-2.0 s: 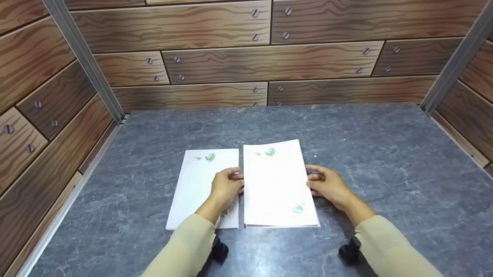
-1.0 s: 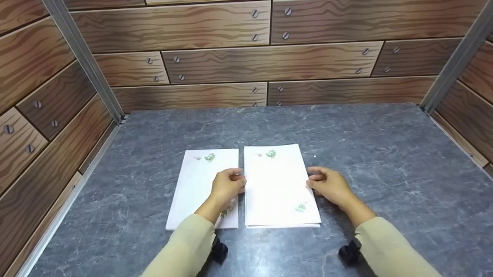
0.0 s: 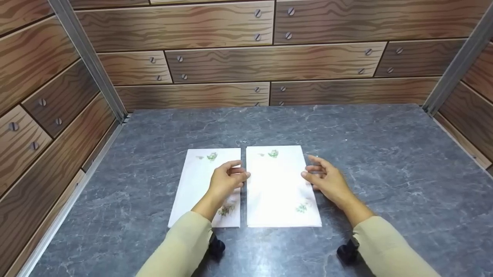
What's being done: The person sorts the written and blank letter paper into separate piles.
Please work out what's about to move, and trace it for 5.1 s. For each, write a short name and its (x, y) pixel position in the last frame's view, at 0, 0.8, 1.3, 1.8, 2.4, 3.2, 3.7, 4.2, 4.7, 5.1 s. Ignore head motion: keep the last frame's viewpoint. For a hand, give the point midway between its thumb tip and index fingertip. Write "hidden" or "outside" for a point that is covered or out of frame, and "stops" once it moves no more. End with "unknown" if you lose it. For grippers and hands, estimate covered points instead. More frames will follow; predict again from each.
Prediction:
left hand: (252, 170) (230, 164) (216, 165) (202, 166) (192, 171) (188, 175) (188, 175) (187, 172) (187, 177) (188, 176)
right hand: (310, 168) (292, 162) (277, 165) (261, 169) (250, 177) stops

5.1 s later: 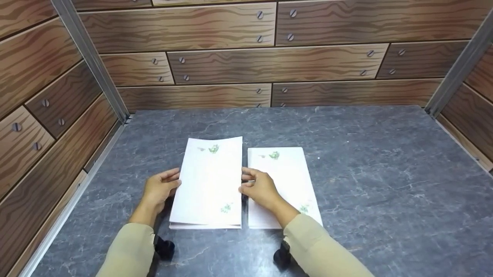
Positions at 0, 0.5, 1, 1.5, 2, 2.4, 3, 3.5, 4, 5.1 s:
blank floral letter sheet: (211, 180) (218, 177) (232, 174) (248, 175) (261, 177) (269, 179) (279, 182) stops
left hand: (190, 177) (197, 176) (211, 173) (224, 174) (236, 177) (245, 179) (255, 181) (257, 183) (257, 182) (257, 176)
right hand: (249, 180) (257, 176) (271, 174) (285, 175) (297, 177) (306, 178) (315, 180) (318, 181) (318, 183) (315, 174)

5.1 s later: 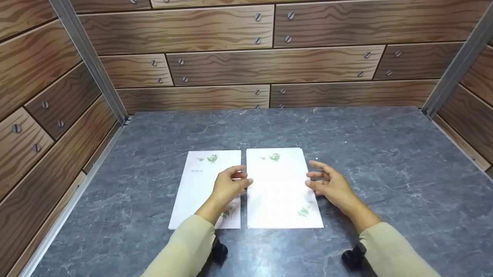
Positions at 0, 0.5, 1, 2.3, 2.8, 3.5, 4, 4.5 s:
left hand: (256, 176) (251, 170) (230, 168) (194, 173) (193, 176) (189, 177) stops
right hand: (313, 174) (301, 169) (277, 169) (246, 181) (243, 184) (244, 183) (244, 181) (247, 181)

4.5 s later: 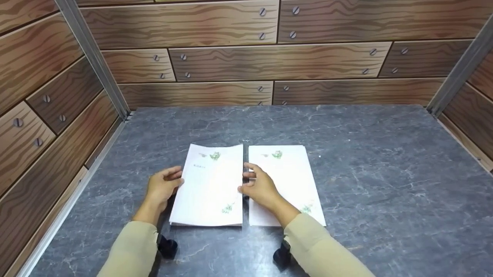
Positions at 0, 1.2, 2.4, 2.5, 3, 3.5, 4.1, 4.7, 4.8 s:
floral letter sheet with writing: (212, 184) (234, 173) (275, 175) (279, 176) (296, 177) (315, 180) (331, 180) (346, 181) (347, 181)
left hand: (192, 176) (213, 171) (250, 172) (254, 172) (270, 173) (288, 176) (302, 178) (316, 179) (318, 179)
right hand: (249, 178) (271, 173) (310, 175) (313, 176) (330, 177) (348, 178) (364, 179) (378, 179) (379, 180)

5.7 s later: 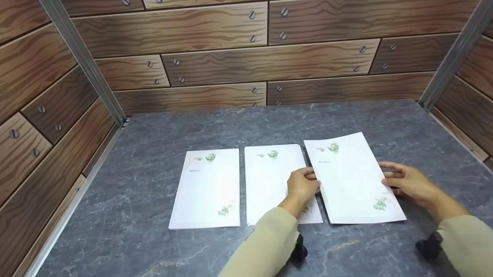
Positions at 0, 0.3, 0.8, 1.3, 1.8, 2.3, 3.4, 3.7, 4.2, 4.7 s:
left hand: (321, 178) (322, 179) (322, 178) (323, 177) (324, 176) (318, 167) (272, 153) (255, 152) (232, 153) (211, 159)
right hand: (380, 175) (382, 177) (383, 176) (385, 174) (394, 171) (388, 163) (342, 152) (326, 149) (302, 153) (280, 159)

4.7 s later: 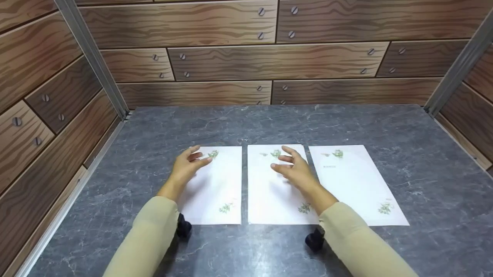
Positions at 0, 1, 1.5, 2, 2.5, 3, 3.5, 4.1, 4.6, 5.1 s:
floral letter sheet with writing: (211, 183) (211, 183) (211, 183) (211, 183) (211, 183) (211, 182) (211, 180) (221, 171) (238, 168) (254, 167)
left hand: (214, 155) (192, 167) (187, 170) (189, 172) (189, 170) (191, 172) (192, 170) (200, 164) (216, 161) (232, 160)
right hand: (283, 159) (252, 172) (249, 177) (248, 177) (249, 175) (248, 175) (248, 174) (259, 167) (274, 165) (290, 164)

